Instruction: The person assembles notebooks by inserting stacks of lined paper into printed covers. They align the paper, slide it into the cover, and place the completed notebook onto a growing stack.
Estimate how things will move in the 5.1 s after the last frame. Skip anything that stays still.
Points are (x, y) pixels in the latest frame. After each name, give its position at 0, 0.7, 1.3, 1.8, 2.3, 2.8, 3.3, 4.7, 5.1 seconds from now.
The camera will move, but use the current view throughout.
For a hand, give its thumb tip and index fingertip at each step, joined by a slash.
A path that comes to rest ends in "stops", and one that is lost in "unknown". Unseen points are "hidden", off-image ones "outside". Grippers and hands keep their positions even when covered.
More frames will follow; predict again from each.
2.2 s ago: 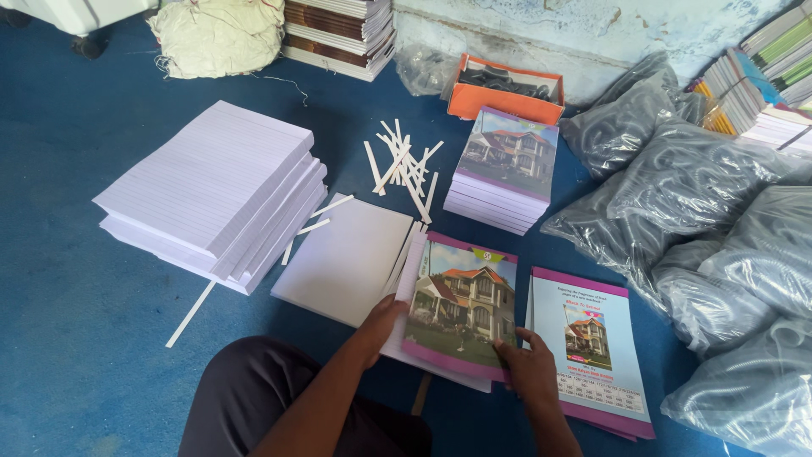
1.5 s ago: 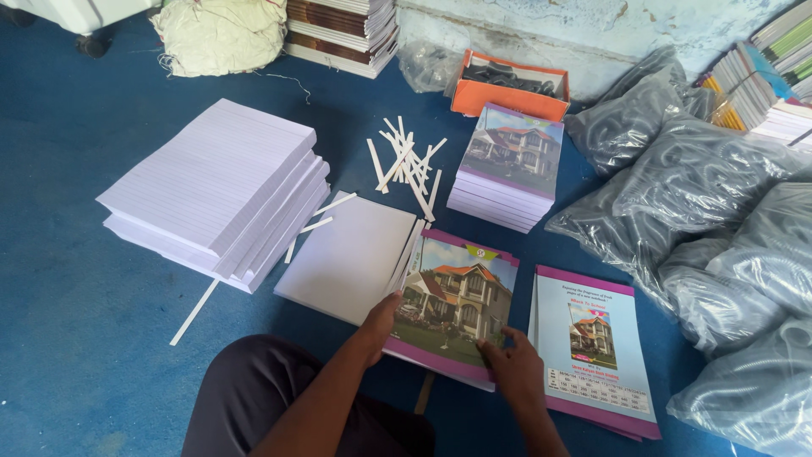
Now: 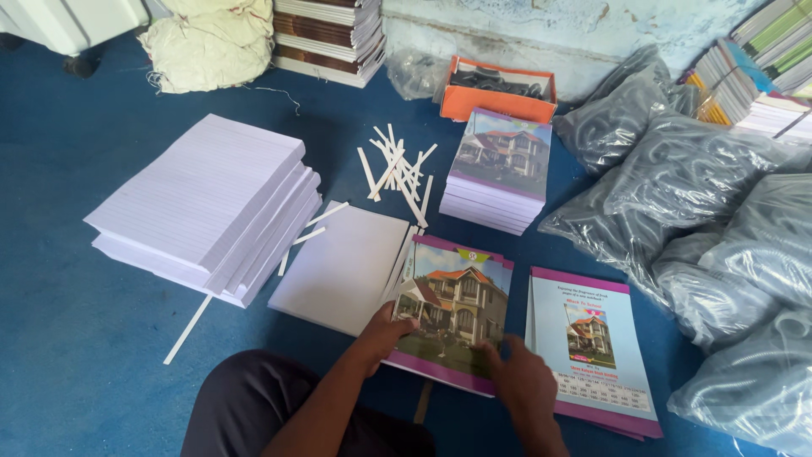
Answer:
front cover with house picture: (450, 311) (453, 311) (454, 312) (451, 303) (430, 268) (435, 264) (460, 289) (465, 319) (463, 318)
thin stack of lined paper: (449, 315) (452, 315) (452, 316) (450, 307) (430, 271) (435, 267) (460, 293) (465, 322) (463, 322)
light blue back cover with white reverse: (589, 344) (588, 346) (590, 344) (581, 277) (574, 298) (483, 325) (465, 320) hidden hidden
left hand: (416, 322)/(407, 307) (417, 324)/(408, 306) (417, 324)/(413, 304) (415, 315)/(411, 296) (392, 294)/(393, 275) (399, 292)/(400, 272) (420, 310)/(418, 290) (429, 320)/(428, 318) (399, 313)/(391, 301)
right hand: (481, 344)/(509, 340) (524, 358)/(559, 348) (566, 347)/(565, 343) (606, 314)/(617, 295) (611, 315)/(619, 301) (527, 332)/(529, 323) (536, 318)/(508, 318) (492, 338)/(506, 324) (492, 339)/(506, 324)

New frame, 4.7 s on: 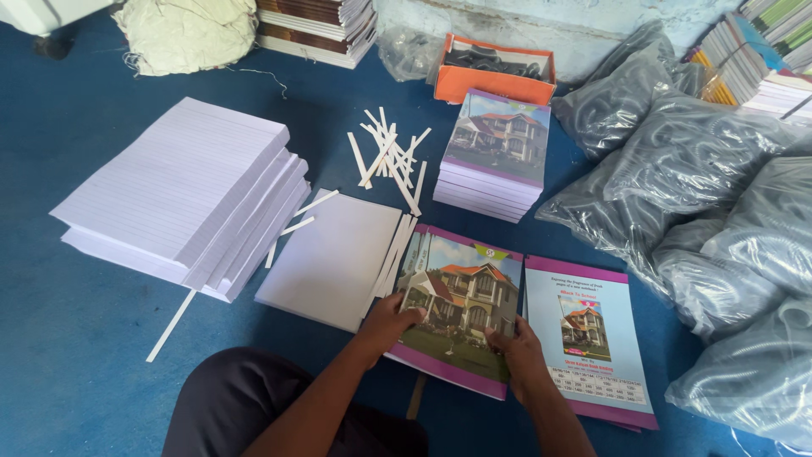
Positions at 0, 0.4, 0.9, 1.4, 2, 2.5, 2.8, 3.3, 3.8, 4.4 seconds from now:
translucent plastic sheet: (330, 259) (330, 259) (330, 259) (336, 256) (340, 259) (408, 280) (424, 298) (437, 309) (450, 308) (455, 310)
left hand: (424, 313)/(423, 310) (393, 306)/(385, 294) (373, 327)/(354, 292) (351, 294)/(351, 299) (371, 287)/(364, 289) (429, 322)/(412, 320) (464, 348)/(444, 342) (462, 323)/(456, 329) (386, 311)/(363, 294) (396, 319)/(380, 289)

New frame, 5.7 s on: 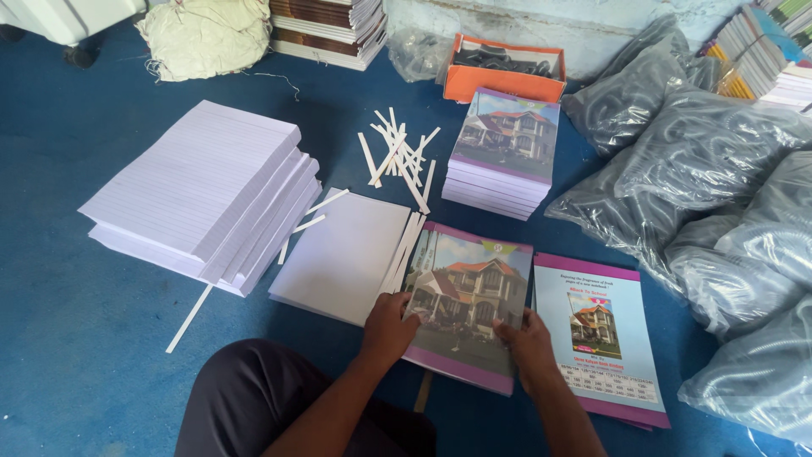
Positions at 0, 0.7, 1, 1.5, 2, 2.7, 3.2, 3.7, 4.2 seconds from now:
front cover with house picture: (467, 306) (468, 276) (457, 282) (469, 287) (478, 285) (473, 283) (475, 288) stops
thin stack of lined paper: (467, 310) (472, 266) (458, 274) (470, 281) (479, 278) (474, 277) (476, 282) stops
translucent plastic sheet: (467, 306) (468, 276) (457, 282) (469, 287) (478, 285) (473, 283) (475, 288) stops
left hand: (417, 317)/(408, 296) (413, 262)/(379, 224) (417, 274)/(376, 216) (412, 271)/(407, 247) (411, 268)/(402, 240) (404, 269)/(399, 246) (414, 270)/(403, 249) (408, 276)/(404, 251) (409, 276)/(407, 250)
right hand: (496, 321)/(510, 311) (503, 268)/(490, 235) (498, 278)/(479, 249) (522, 290)/(545, 254) (551, 288)/(563, 264) (542, 294)/(540, 284) (539, 299)/(536, 288) (540, 303)/(535, 291) (542, 301)/(540, 287)

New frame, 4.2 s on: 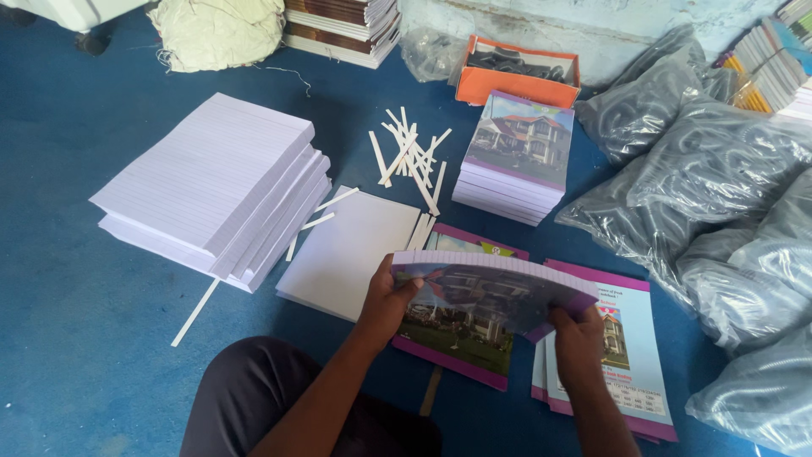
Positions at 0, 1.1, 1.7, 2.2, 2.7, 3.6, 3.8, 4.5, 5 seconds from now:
front cover with house picture: (487, 297) (489, 296) (488, 294) (489, 295) (491, 293) (479, 294) (478, 294) (475, 292) (506, 264)
thin stack of lined paper: (488, 291) (490, 289) (489, 288) (490, 289) (492, 287) (480, 287) (479, 287) (477, 286) (506, 258)
translucent plastic sheet: (487, 297) (489, 296) (488, 294) (489, 295) (491, 293) (479, 294) (478, 294) (475, 292) (506, 264)
left hand: (421, 281)/(420, 255) (428, 282)/(421, 254) (427, 275)/(421, 255) (427, 280)/(420, 260) (429, 274)/(425, 255) (429, 278)/(429, 260) (428, 277)/(428, 258) (421, 277)/(400, 248) (456, 267)/(451, 248)
right hand: (553, 311)/(552, 296) (554, 314)/(549, 305) (552, 313)/(549, 303) (546, 316)/(542, 305) (551, 316)/(548, 304) (478, 276)/(495, 215) (469, 286)/(474, 237) (494, 278)/(488, 265) (538, 265)/(536, 240)

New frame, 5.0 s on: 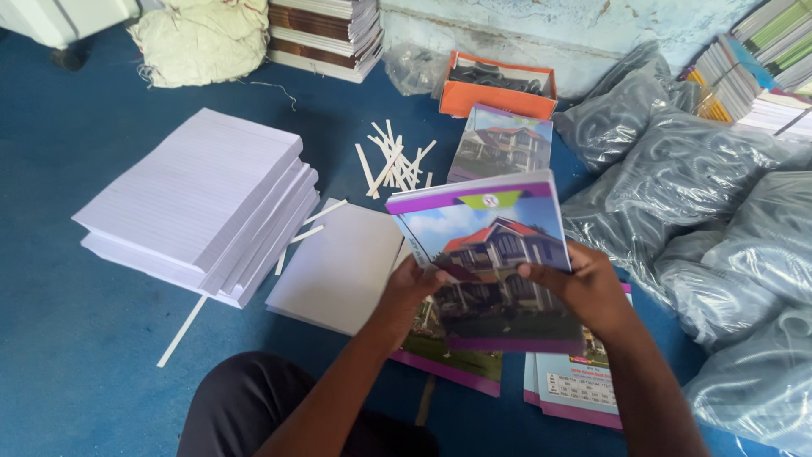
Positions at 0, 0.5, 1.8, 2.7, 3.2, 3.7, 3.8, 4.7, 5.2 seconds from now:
front cover with house picture: (492, 269) (507, 276) (497, 282) (490, 288) (485, 289) (485, 287) (485, 284) (489, 248) (511, 175)
thin stack of lined paper: (492, 264) (508, 271) (498, 277) (491, 283) (486, 284) (486, 282) (486, 280) (489, 249) (511, 177)
translucent plastic sheet: (492, 269) (507, 276) (497, 282) (490, 288) (485, 289) (485, 287) (485, 284) (489, 248) (511, 175)
left hand: (444, 274)/(439, 256) (451, 269)/(441, 250) (438, 285)/(425, 264) (430, 297)/(420, 273) (427, 298)/(414, 278) (422, 303)/(414, 285) (422, 302)/(413, 284) (424, 293)/(412, 285) (447, 219)/(442, 214)
right hand: (523, 269)/(520, 245) (520, 288)/(518, 281) (504, 306)/(513, 291) (498, 324)/(508, 299) (502, 330)/(509, 307) (502, 327)/(511, 307) (502, 327)/(511, 307) (510, 329)/(510, 317) (542, 253)/(537, 250)

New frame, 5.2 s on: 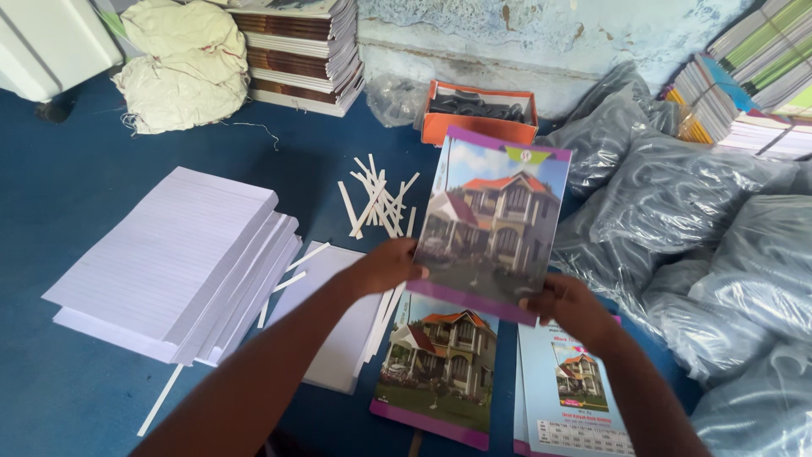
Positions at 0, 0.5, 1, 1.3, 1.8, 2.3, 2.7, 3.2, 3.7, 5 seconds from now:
front cover with house picture: (490, 223) (501, 155) (491, 160) (490, 163) (485, 170) (482, 169) stops
thin stack of lined paper: (490, 226) (501, 158) (491, 162) (490, 165) (485, 171) (482, 171) stops
translucent plastic sheet: (490, 223) (501, 155) (491, 160) (490, 163) (485, 170) (482, 169) stops
left hand: (425, 273)/(421, 266) (448, 196)/(446, 194) (447, 193)/(442, 193) (446, 195)/(441, 196) (444, 196)/(433, 191) (443, 195)/(432, 189) (436, 207)/(436, 202) (442, 197)/(438, 204) (442, 192)/(437, 197) (401, 254)/(396, 249)
right hand: (525, 304)/(521, 299) (533, 217)/(529, 219) (522, 211)/(518, 213) (519, 212)/(515, 215) (519, 212)/(517, 217) (516, 214)/(520, 217) (515, 216)/(520, 222) (514, 216)/(517, 221) (514, 216)/(517, 223) (535, 257)/(529, 259)

